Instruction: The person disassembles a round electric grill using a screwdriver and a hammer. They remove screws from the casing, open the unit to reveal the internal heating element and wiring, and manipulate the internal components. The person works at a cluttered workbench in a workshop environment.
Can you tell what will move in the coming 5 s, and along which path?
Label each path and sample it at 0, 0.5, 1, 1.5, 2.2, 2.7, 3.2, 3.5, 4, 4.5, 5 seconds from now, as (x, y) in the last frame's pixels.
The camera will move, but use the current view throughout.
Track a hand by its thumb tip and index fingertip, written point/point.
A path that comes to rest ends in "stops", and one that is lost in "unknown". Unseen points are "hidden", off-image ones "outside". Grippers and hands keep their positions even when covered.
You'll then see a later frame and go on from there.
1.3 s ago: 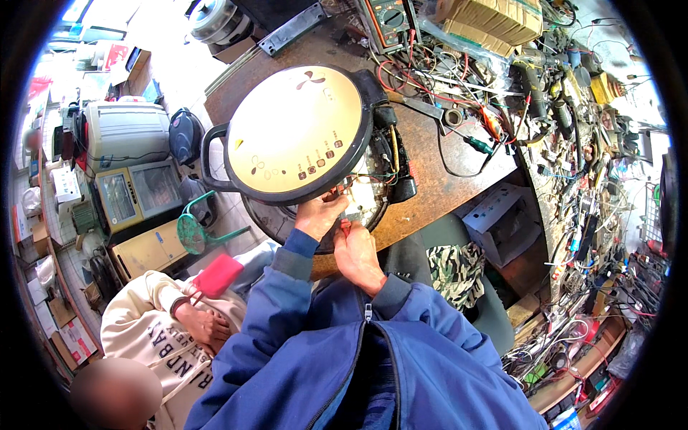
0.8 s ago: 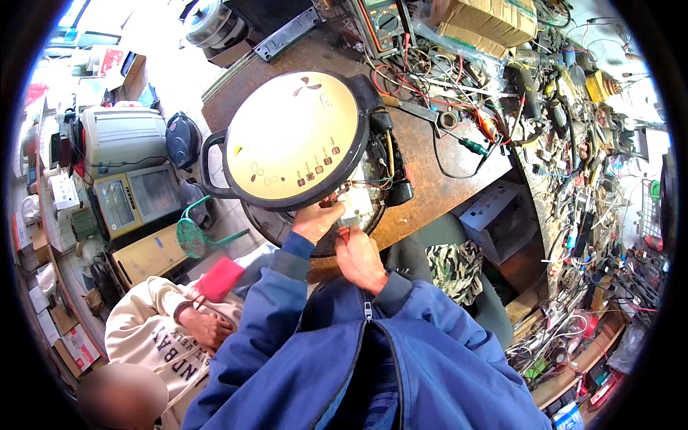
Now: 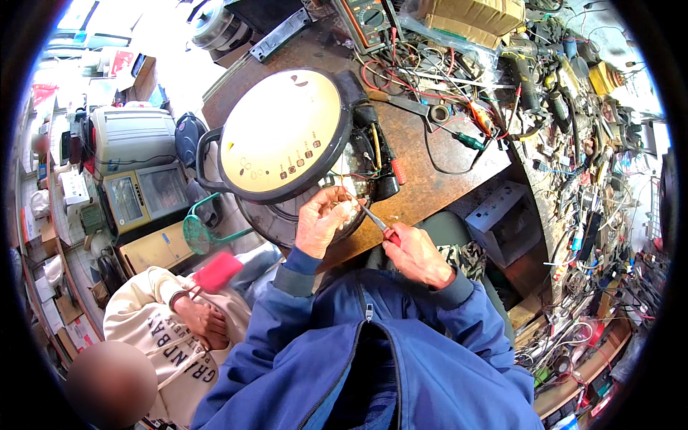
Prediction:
round gold grill lid with black rim: (281, 133) (281, 133) (281, 133) (281, 133) (282, 131) (277, 137) (264, 129) (265, 129) (267, 128) (269, 126) (268, 134)
red-handled pliers: (384, 228) (376, 237) (411, 173) (432, 148) (431, 135) stops
red internal wire with connector: (346, 197) (329, 186) (329, 187) (320, 197) (320, 187) stops
left hand: (343, 200)/(349, 193) (327, 195)/(336, 192) (324, 203)/(326, 186) (304, 197)/(315, 194) (276, 196)/(294, 183) (221, 205)/(231, 180) (221, 197)/(228, 186) (225, 193)/(237, 179) (224, 195)/(238, 181) stops
right hand: (385, 244)/(388, 241) (382, 250)/(384, 247) (399, 192)/(400, 188) (428, 159)/(435, 160) (413, 156)/(425, 140) (417, 151)/(417, 142) (413, 171)/(413, 163) (414, 157)/(416, 148) (435, 151)/(441, 145) (437, 162)/(446, 139) (434, 148)/(445, 133)

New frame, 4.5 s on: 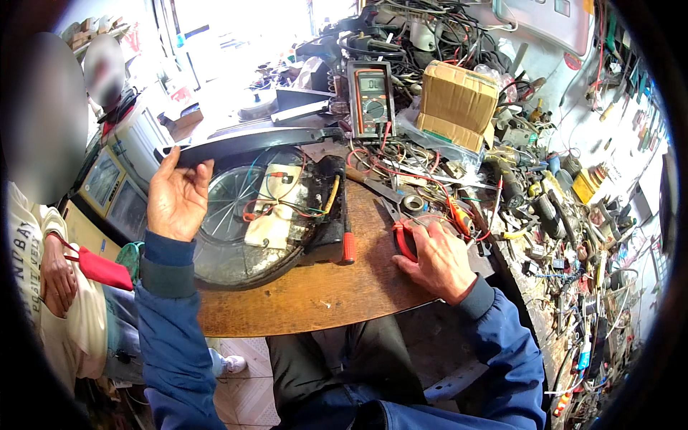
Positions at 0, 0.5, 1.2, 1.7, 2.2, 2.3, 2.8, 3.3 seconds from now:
round gold grill lid with black rim: (249, 141) (244, 143) (249, 146) (247, 144) (247, 147) (247, 146) (243, 157) (243, 157)
red-handled pliers: (401, 230) (402, 226) (372, 198) (312, 187) (302, 190) (302, 190) (298, 194) (292, 187)
left hand: (177, 145)/(194, 151) (178, 145)/(198, 148) (183, 148)/(202, 152) (187, 149)/(205, 149) (191, 152)/(210, 151) (192, 154)/(211, 151) (248, 194)/(256, 182) (281, 178)/(282, 167)
right hand: (401, 261)/(416, 232) (400, 246)/(417, 232) (374, 213)/(382, 226) (313, 192)/(332, 195) (299, 185)/(313, 200) (301, 183)/(313, 199) (300, 194)/(306, 209) (293, 199)/(299, 205)

